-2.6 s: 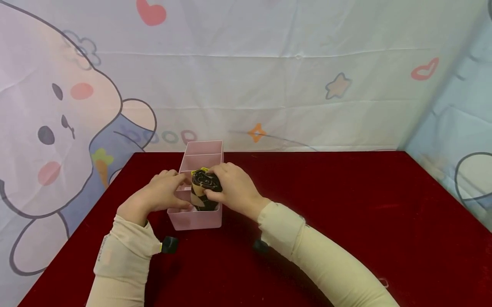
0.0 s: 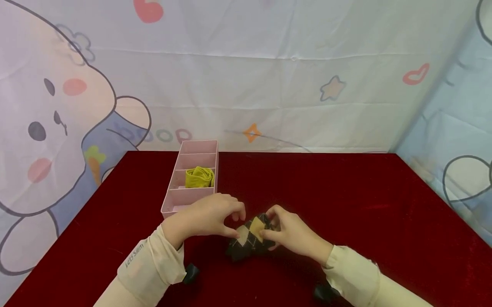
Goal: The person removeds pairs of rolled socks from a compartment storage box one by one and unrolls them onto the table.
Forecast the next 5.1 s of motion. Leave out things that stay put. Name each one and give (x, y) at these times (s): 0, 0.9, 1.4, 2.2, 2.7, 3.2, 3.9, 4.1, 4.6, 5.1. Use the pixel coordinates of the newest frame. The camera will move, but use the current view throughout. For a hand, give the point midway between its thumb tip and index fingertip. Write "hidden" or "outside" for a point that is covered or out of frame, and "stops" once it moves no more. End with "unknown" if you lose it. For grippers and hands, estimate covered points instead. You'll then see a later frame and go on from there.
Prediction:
dark argyle sock: (251, 237) (263, 243) (262, 241) (262, 236) (266, 232) (260, 226) (258, 223) stops
dark argyle sock: (251, 237) (263, 243) (262, 241) (262, 236) (266, 232) (259, 223) (254, 217) stops
left hand: (239, 224) (251, 242) (249, 231) (251, 222) (259, 238) (257, 242) stops
right hand: (259, 222) (264, 225) (262, 225) (258, 223) (258, 220) (261, 214) (259, 208) stops

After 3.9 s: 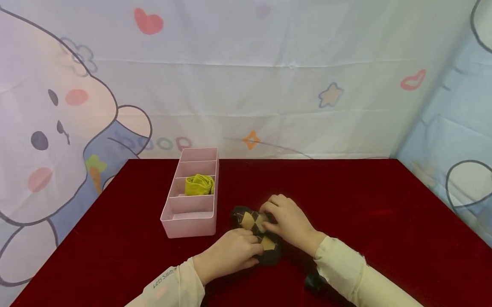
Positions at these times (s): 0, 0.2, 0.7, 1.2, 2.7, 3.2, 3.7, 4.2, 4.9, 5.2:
dark argyle sock: (258, 230) (259, 231) (259, 231) (258, 229) (259, 223) stops
dark argyle sock: (254, 224) (254, 223) (254, 222) (254, 221) (256, 208) (255, 202) hidden hidden hidden hidden
right hand: (259, 215) (259, 215) (258, 217) (259, 217) (262, 201) (264, 198) (264, 199) (265, 198) (268, 189) (268, 187)

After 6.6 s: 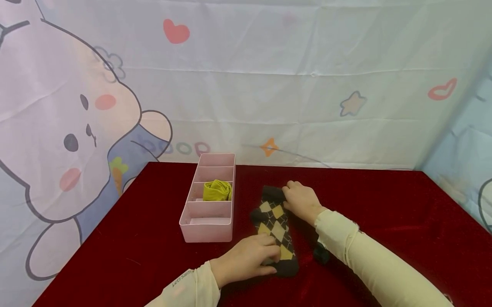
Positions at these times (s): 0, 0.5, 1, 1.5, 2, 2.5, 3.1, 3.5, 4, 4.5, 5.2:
dark argyle sock: (276, 227) (275, 226) (275, 223) (275, 222) (275, 221) (275, 220) (276, 217) (281, 216) (292, 215) (307, 216) (309, 223)
left hand: (272, 260) (272, 260) (272, 260) (271, 260) (268, 257) (267, 256) (269, 248) (273, 245) (282, 243) (297, 246) (302, 256)
right hand: (282, 195) (285, 192) (286, 184) (284, 180) (283, 182) (281, 184) (281, 181) (287, 178) (295, 177) (309, 179) (310, 185)

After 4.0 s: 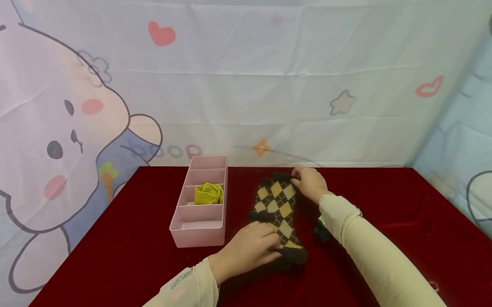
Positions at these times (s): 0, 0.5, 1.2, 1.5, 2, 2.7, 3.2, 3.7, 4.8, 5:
dark argyle sock: (283, 216) (299, 217) (301, 224) (301, 226) (301, 228) stops
left hand: (274, 245) (289, 247) (295, 256) (293, 259) (290, 261) (279, 243) (263, 228) (240, 215) (203, 210) (200, 211)
right hand: (288, 177) (301, 179) (302, 185) (302, 187) (302, 186) (301, 182) (287, 179) (270, 178) (228, 184) (222, 184)

